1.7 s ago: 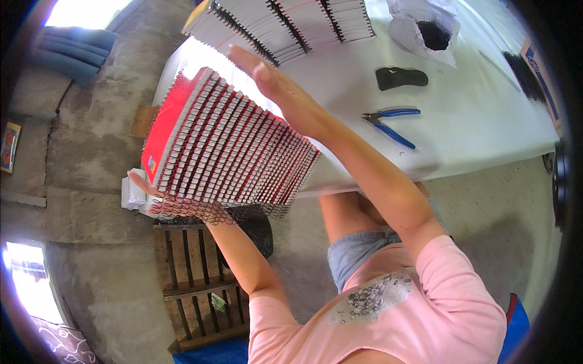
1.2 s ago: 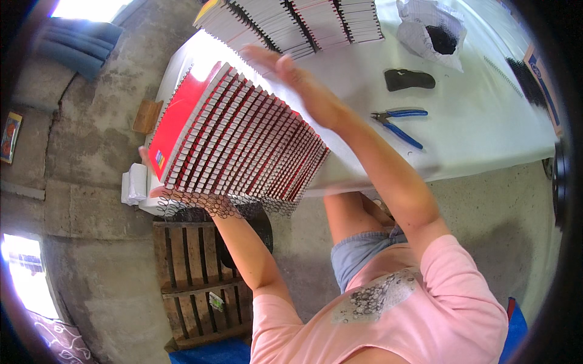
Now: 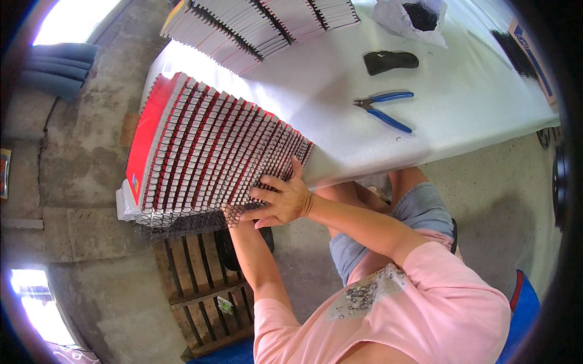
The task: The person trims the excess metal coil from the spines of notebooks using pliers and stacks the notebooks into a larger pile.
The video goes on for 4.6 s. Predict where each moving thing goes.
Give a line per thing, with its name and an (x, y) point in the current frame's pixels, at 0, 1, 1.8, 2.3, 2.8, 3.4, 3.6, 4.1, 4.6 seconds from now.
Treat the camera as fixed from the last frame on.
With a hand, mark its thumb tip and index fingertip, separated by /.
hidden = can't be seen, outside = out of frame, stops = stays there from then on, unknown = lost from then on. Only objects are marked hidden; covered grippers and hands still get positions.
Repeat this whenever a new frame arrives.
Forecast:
stack of red spiral notebooks: (217, 150) (216, 165) stops
blue-handled pliers: (379, 106) (316, 209) (303, 208) (306, 204) (300, 205) (300, 205) (297, 206) (300, 207) (295, 205)
bunch of black coil offcuts: hidden hidden hidden hidden hidden (278, 210) (277, 210) (287, 220) (282, 219)
left hand: (210, 168)/(227, 153) (287, 208)/(275, 200) (277, 202)/(278, 200) (278, 204)/(278, 201) (281, 206)/(282, 200) (281, 211)/(277, 203) (280, 210)/(278, 203) (269, 221)/(273, 206) (270, 208)/(272, 204)
right hand: (255, 229)/(240, 218) (334, 205)/(324, 172) (317, 209)/(308, 188) (320, 207)/(315, 190) (316, 203)/(308, 187) (312, 201)/(305, 183) (313, 203)/(302, 186) stops

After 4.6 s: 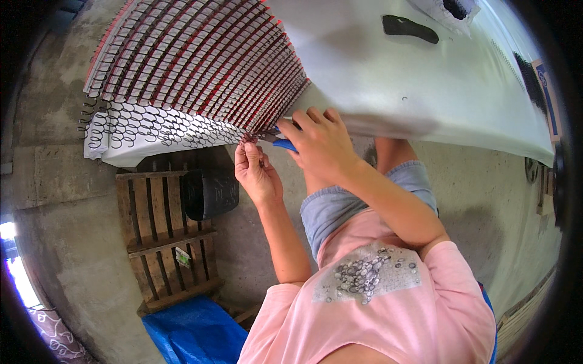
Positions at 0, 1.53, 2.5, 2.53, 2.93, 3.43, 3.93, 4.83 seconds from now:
blue-handled pliers: (281, 138) (272, 135) (274, 134) (274, 133) (270, 131) (272, 131) (269, 129) (271, 125)
bunch of black coil offcuts: (259, 160) (239, 140) (240, 141) (240, 141) (244, 156) (230, 156) (231, 157) (243, 156)
left hand: (247, 144)/(251, 141) (241, 144)/(237, 135) (238, 144)/(238, 136) (238, 144)/(237, 136) (223, 149)/(230, 134) (229, 143)/(227, 132) (232, 142)/(229, 133) (220, 155)/(225, 131)
right hand: (293, 145)/(288, 127) (287, 140)/(286, 126) (286, 146)/(283, 126) (287, 147)/(284, 127) (281, 138)/(277, 113) (286, 140)/(274, 116) (279, 137)/(272, 111) (284, 134)/(272, 107)

